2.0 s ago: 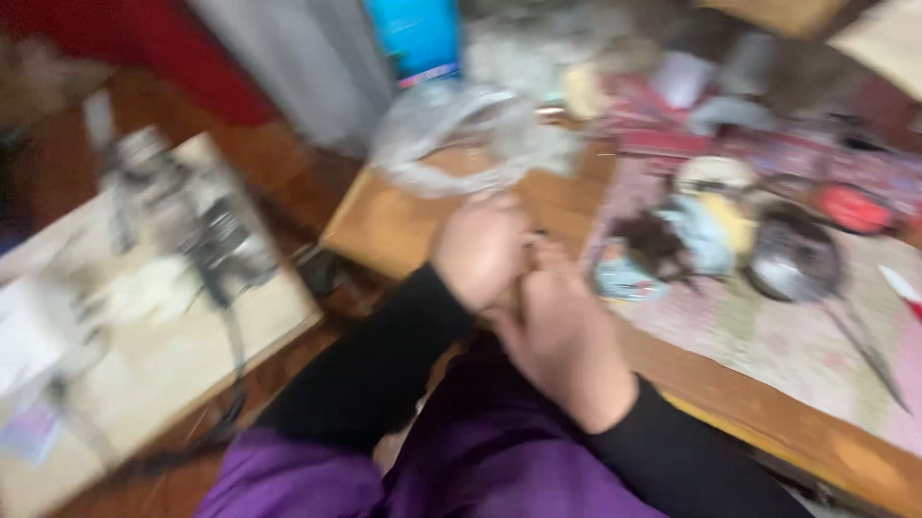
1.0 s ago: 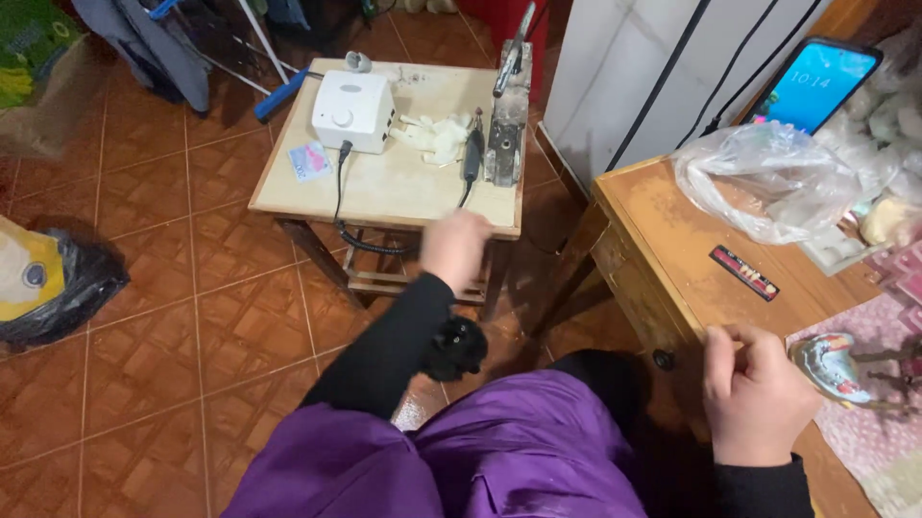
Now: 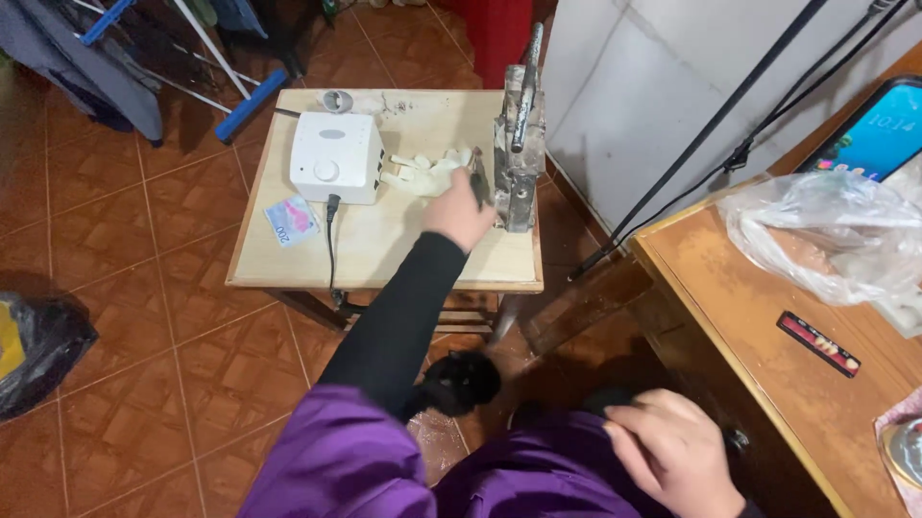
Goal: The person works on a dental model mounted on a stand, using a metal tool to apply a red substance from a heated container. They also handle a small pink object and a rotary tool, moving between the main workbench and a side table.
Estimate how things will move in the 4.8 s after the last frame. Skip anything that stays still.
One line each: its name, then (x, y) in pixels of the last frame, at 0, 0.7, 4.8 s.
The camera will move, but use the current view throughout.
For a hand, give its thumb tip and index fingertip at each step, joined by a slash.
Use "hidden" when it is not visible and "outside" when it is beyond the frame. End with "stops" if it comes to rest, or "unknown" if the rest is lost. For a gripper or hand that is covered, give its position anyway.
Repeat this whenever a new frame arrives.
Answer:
dark grey rotary handpiece with coiled cord: (478, 184) (541, 340) hidden
left hand: (486, 206)/(462, 175) (553, 366)/(562, 330) outside
right hand: (608, 426)/(615, 413) (516, 374)/(519, 350) unknown

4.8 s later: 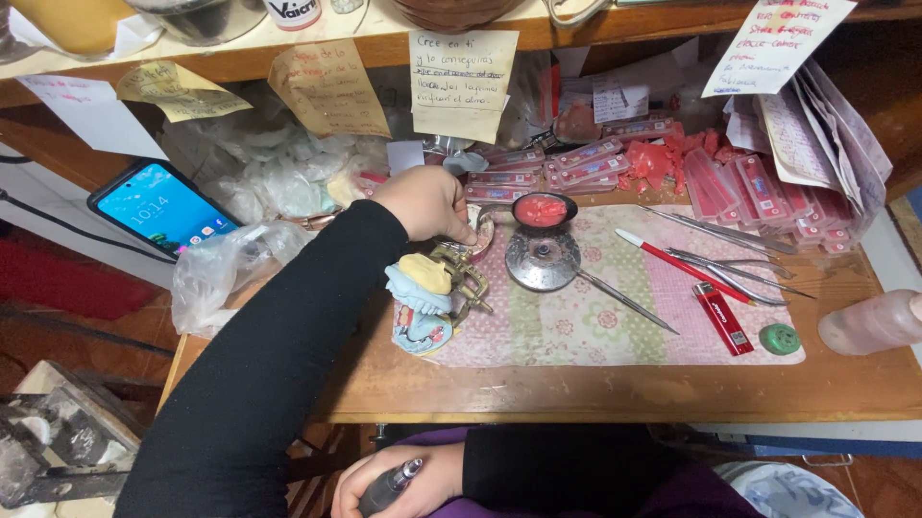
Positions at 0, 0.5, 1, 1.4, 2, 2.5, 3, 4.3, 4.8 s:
dark grey rotary handpiece with coiled cord: hidden hidden hidden (372, 454) outside outside outside (299, 498) (311, 493)
pink-tipped grinding bur: hidden hidden hidden hidden outside outside outside (242, 429) (260, 442)
left hand: (470, 248)/(453, 227) (468, 246)/(456, 226) (465, 232)/(454, 225) (345, 218)/(331, 213) outside outside outside outside outside

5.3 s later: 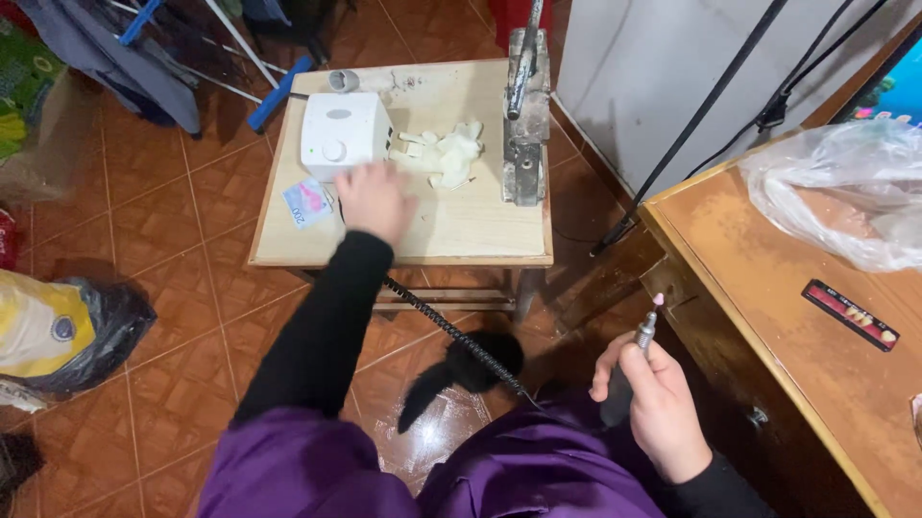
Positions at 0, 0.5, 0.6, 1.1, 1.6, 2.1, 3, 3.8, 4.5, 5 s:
dark grey rotary handpiece with coiled cord: (627, 374) (604, 351) (597, 354) (629, 382) (651, 384) (645, 368) (609, 359) (610, 360) hidden hidden
pink-tipped grinding bur: (658, 299) (602, 312) (589, 312) (654, 312) (688, 308) (635, 335) (589, 347) stops
small ivory denture tooth: hidden hidden hidden (586, 364) (593, 360) (601, 355) (581, 346) (587, 348) stops
left hand: (410, 195)/(401, 173) (396, 210)/(391, 218) (407, 214)/(397, 224) (582, 370)/(590, 354) (625, 365)/(630, 348) (600, 364)/(608, 348) (584, 352)/(585, 338) (589, 352)/(592, 339) stops
right hand: (624, 346)/(606, 362) (576, 356)/(579, 373) (568, 357)/(574, 375) (605, 361)/(589, 360) (628, 356)/(619, 361) (627, 373)/(624, 347) (578, 358)/(597, 369) (579, 357)/(597, 366) (582, 352)/(585, 361) (583, 352)/(589, 365)

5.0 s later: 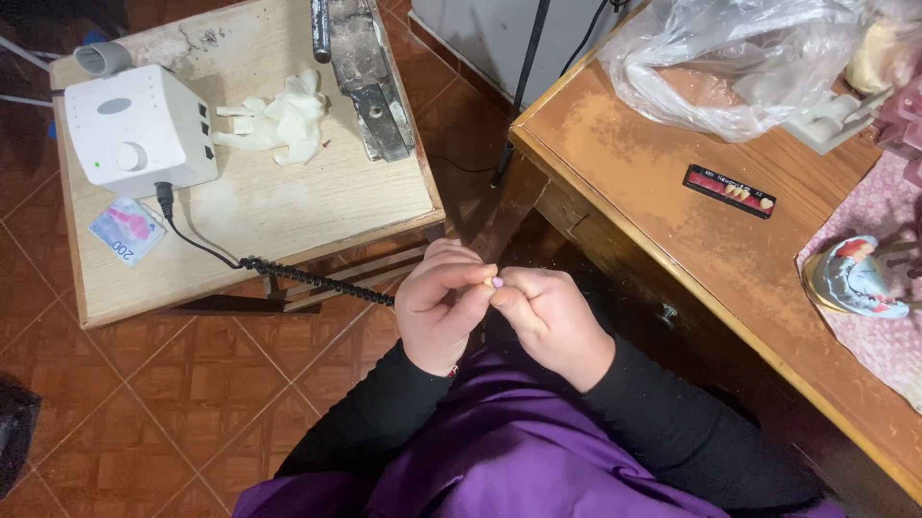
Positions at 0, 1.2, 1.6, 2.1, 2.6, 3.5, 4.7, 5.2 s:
right hand: (487, 291)/(500, 302) (490, 294)/(516, 299) (489, 293)/(516, 298) (489, 292)/(522, 293) (485, 291)/(521, 293) (489, 288)/(518, 289) (487, 289)/(512, 289) (483, 286)/(491, 300)

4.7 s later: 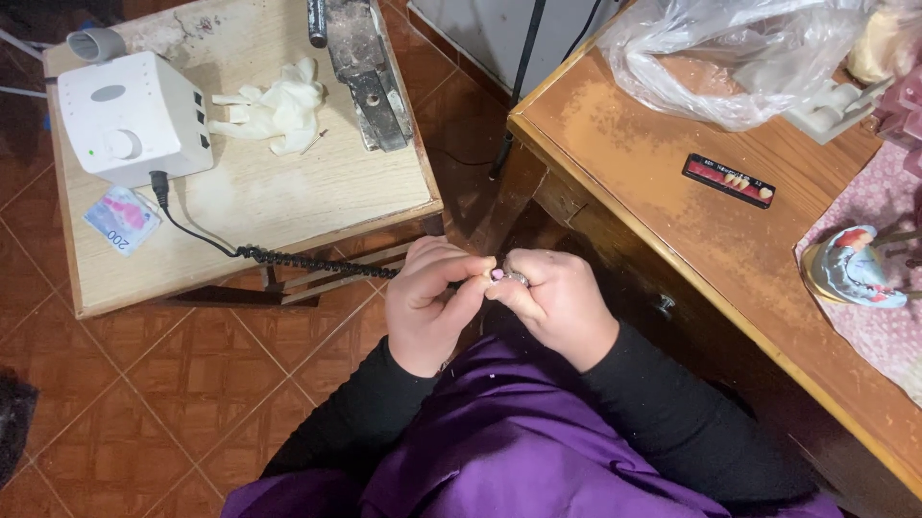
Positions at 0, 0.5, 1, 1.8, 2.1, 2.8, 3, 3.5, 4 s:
right hand: (486, 285)/(512, 286) (482, 283)/(491, 297) (482, 285)/(507, 294) (483, 284)/(510, 290) (484, 284)/(501, 291) (485, 285)/(506, 290) (487, 288)/(511, 289) (484, 285)/(515, 290) (484, 286)/(519, 287)

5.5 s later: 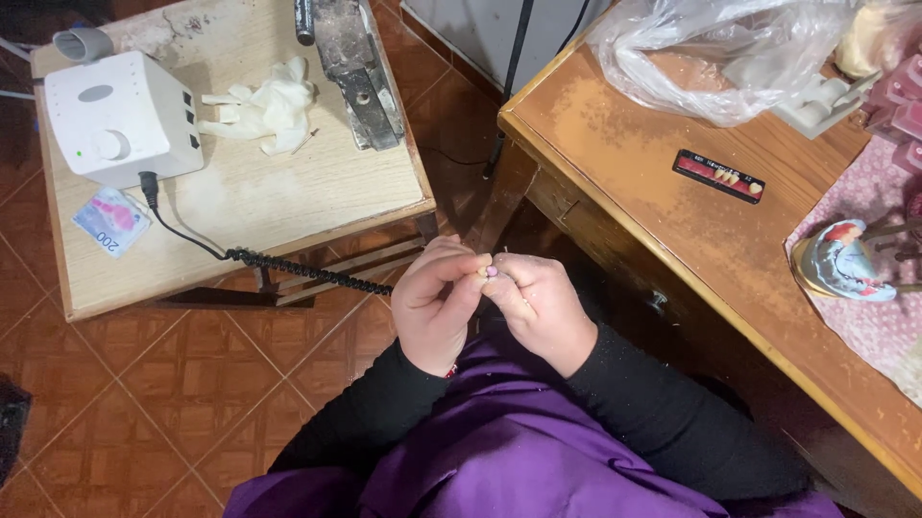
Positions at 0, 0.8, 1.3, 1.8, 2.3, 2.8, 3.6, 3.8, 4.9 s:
right hand: (480, 276)/(488, 283) (479, 276)/(505, 290) (481, 279)/(509, 285) (483, 278)/(507, 286) (478, 279)/(513, 283) stops

